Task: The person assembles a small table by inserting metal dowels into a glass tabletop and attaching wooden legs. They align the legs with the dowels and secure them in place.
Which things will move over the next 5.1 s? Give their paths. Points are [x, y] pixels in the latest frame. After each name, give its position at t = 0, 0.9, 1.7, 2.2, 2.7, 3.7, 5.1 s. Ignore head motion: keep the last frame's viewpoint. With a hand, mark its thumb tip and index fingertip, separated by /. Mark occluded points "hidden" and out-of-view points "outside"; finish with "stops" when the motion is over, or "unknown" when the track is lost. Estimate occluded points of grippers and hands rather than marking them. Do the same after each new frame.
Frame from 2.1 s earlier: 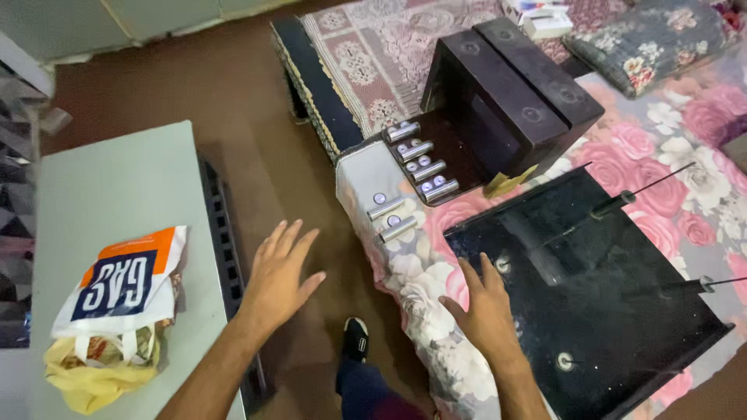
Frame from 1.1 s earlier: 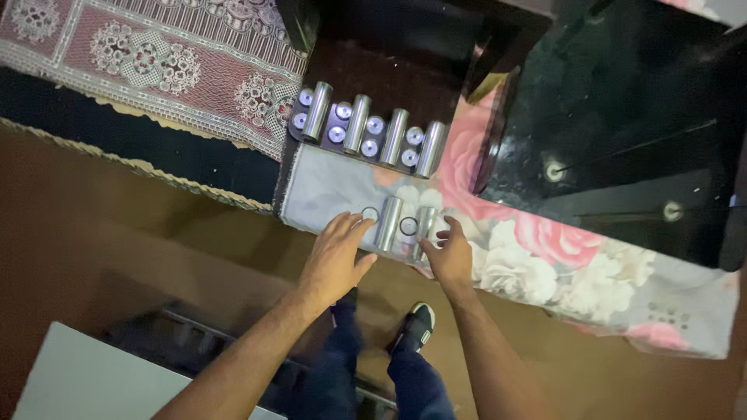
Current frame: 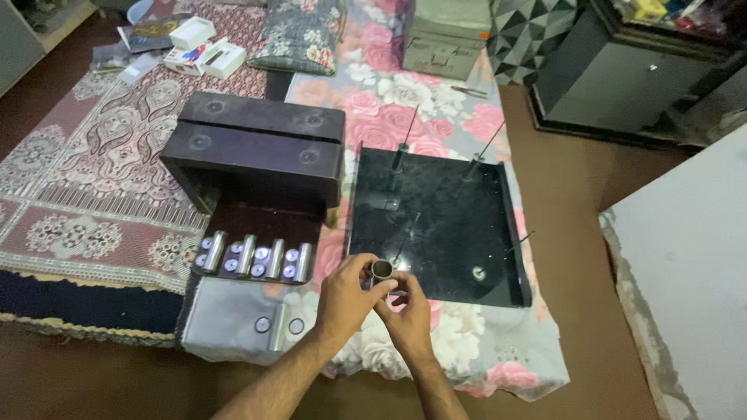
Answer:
steel tube: [379, 272] [423, 202] [425, 202] [418, 226] [413, 226] [405, 228] [408, 236]
left hand: [391, 286]/[377, 263] [393, 196]/[398, 174] [383, 219]/[390, 200] [381, 223]/[385, 206] [392, 226]/[391, 211] [411, 219]/[409, 208] [415, 231]/[411, 221]
right hand: [373, 296]/[389, 275] [414, 210]/[426, 190] [415, 208]/[424, 192] [412, 229]/[416, 217] [407, 229]/[412, 219] [403, 236]/[406, 234] [406, 240]/[408, 233]

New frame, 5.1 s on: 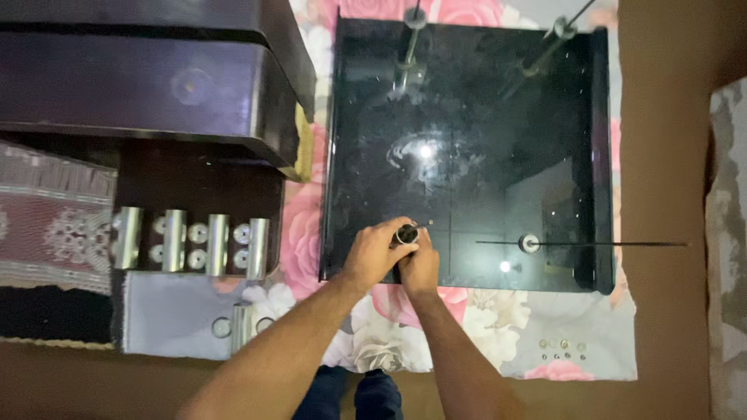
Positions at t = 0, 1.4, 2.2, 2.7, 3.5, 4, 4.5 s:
steel tube: [406, 236] [391, 249] stops
round metal end cap: [265, 325] [265, 325] [299, 339] [347, 403] [419, 247] [408, 228] [407, 233]
left hand: [415, 247]/[410, 224] [171, 369]/[161, 329] [217, 403]/[220, 377] outside/[333, 402] [403, 252]/[414, 231] [391, 239]/[403, 219] [393, 238]/[400, 222]
right hand: [403, 241]/[406, 228] [246, 349]/[258, 326] [298, 357]/[304, 346] outside [425, 282]/[441, 254] [420, 259]/[428, 231] [417, 257]/[422, 233]

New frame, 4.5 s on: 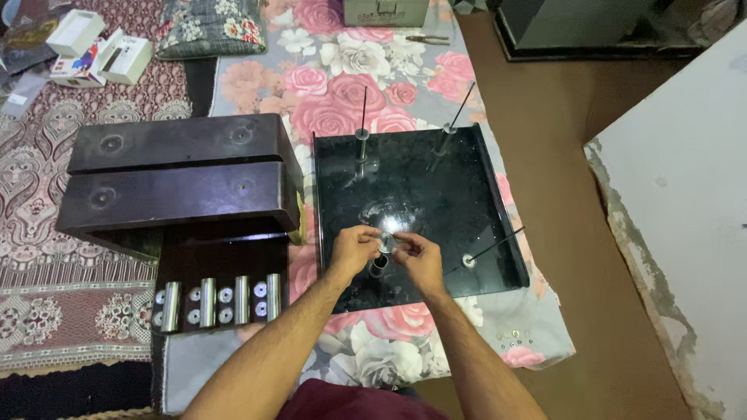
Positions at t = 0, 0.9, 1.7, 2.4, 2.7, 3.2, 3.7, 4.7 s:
left hand: [377, 242]/[380, 233] [378, 262]/[372, 235] [387, 254]/[384, 237] [390, 254]/[382, 243] [382, 253]/[382, 238] [386, 252]/[382, 236] [389, 252]/[384, 239] [383, 258]/[380, 242]
right hand: [395, 250]/[395, 236] [383, 253]/[390, 233] [383, 251]/[387, 234] [384, 253]/[378, 235] [374, 246]/[381, 229] [379, 249]/[383, 229] [381, 248]/[380, 228] [379, 255]/[374, 231]

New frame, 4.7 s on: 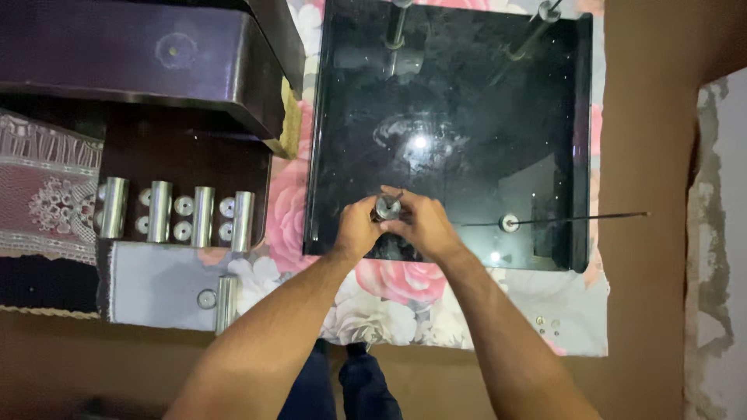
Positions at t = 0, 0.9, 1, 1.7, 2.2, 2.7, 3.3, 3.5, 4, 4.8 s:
steel tube: [381, 215] [394, 204] stops
steel tube: [226, 303] [226, 303] [226, 303] [226, 303] [224, 308] [204, 397] outside outside [658, 403] [654, 250]
left hand: [389, 219]/[389, 197] [340, 255]/[325, 210] [314, 267]/[295, 225] [161, 342]/[151, 305] [155, 359]/[153, 329] outside/[172, 394] outside outside outside [622, 267]/[642, 225]
right hand: [382, 226]/[382, 187] [376, 253]/[407, 216] [367, 276]/[395, 234] [224, 334]/[249, 302] [216, 330]/[234, 322] outside/[221, 393] outside outside [613, 413]/[658, 381] [644, 271]/[662, 237]

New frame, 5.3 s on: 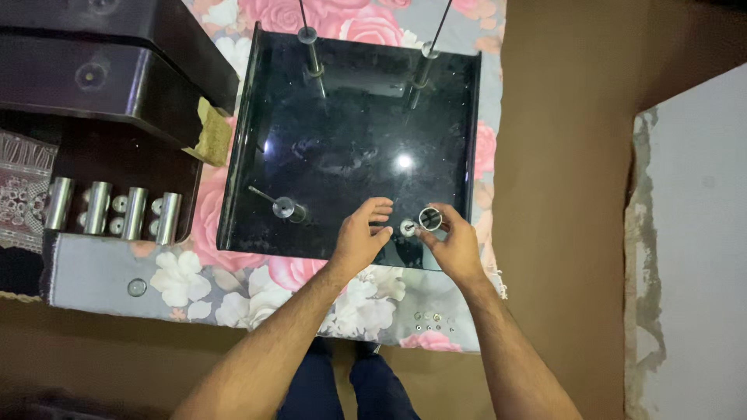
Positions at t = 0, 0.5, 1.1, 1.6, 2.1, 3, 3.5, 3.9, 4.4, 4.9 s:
steel tube: [428, 219] [420, 217] [411, 218] [408, 224] [412, 224] [414, 219] [403, 231] stops
left hand: [389, 230]/[389, 202] [405, 229]/[402, 201] [423, 220]/[414, 201] [417, 225]/[412, 207] [418, 222]/[420, 205] [416, 223]/[419, 207] [404, 244]/[395, 192] [334, 297]/[311, 234] [49, 407]/outside outside
right hand: [416, 232]/[428, 208] [412, 226]/[421, 210] [413, 226]/[412, 217] [406, 229]/[407, 216] [408, 228]/[410, 223] [410, 224]/[411, 214] [400, 241]/[433, 214] [392, 285]/[424, 251] [224, 350]/[245, 315] [29, 368]/[24, 320]

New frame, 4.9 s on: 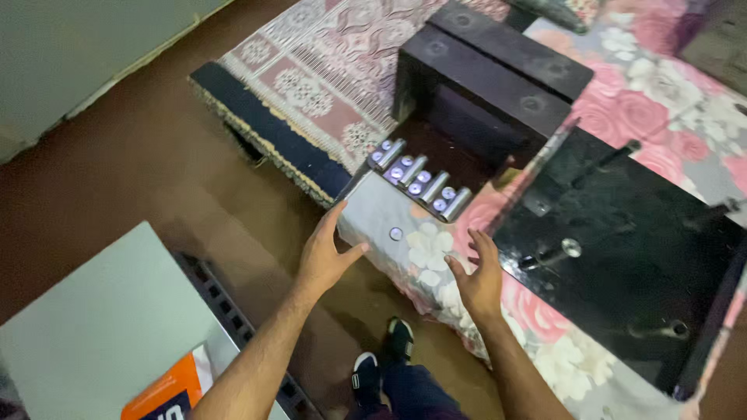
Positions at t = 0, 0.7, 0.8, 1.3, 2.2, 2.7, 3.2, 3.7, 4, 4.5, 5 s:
round metal end cap: [396, 233] [396, 233] [396, 233] [407, 232] [538, 317] [651, 371] outside outside outside [716, 343] [700, 339]
left hand: [365, 247]/[340, 203] [341, 206]/[330, 180] [339, 206]/[331, 181] [352, 209]/[353, 192] [546, 310]/[535, 327] [652, 365]/[643, 371] outside/[738, 357] [730, 342]/[727, 338] [718, 334]/[711, 334] [713, 358]/[721, 327] [712, 347]/[718, 331]
right hand: [447, 261]/[471, 231] [392, 227]/[407, 211] [391, 229]/[405, 217] [406, 230]/[412, 224] [541, 333]/[548, 329] [664, 395]/[698, 386] outside outside outside [729, 348]/outside [714, 339]/[733, 343]

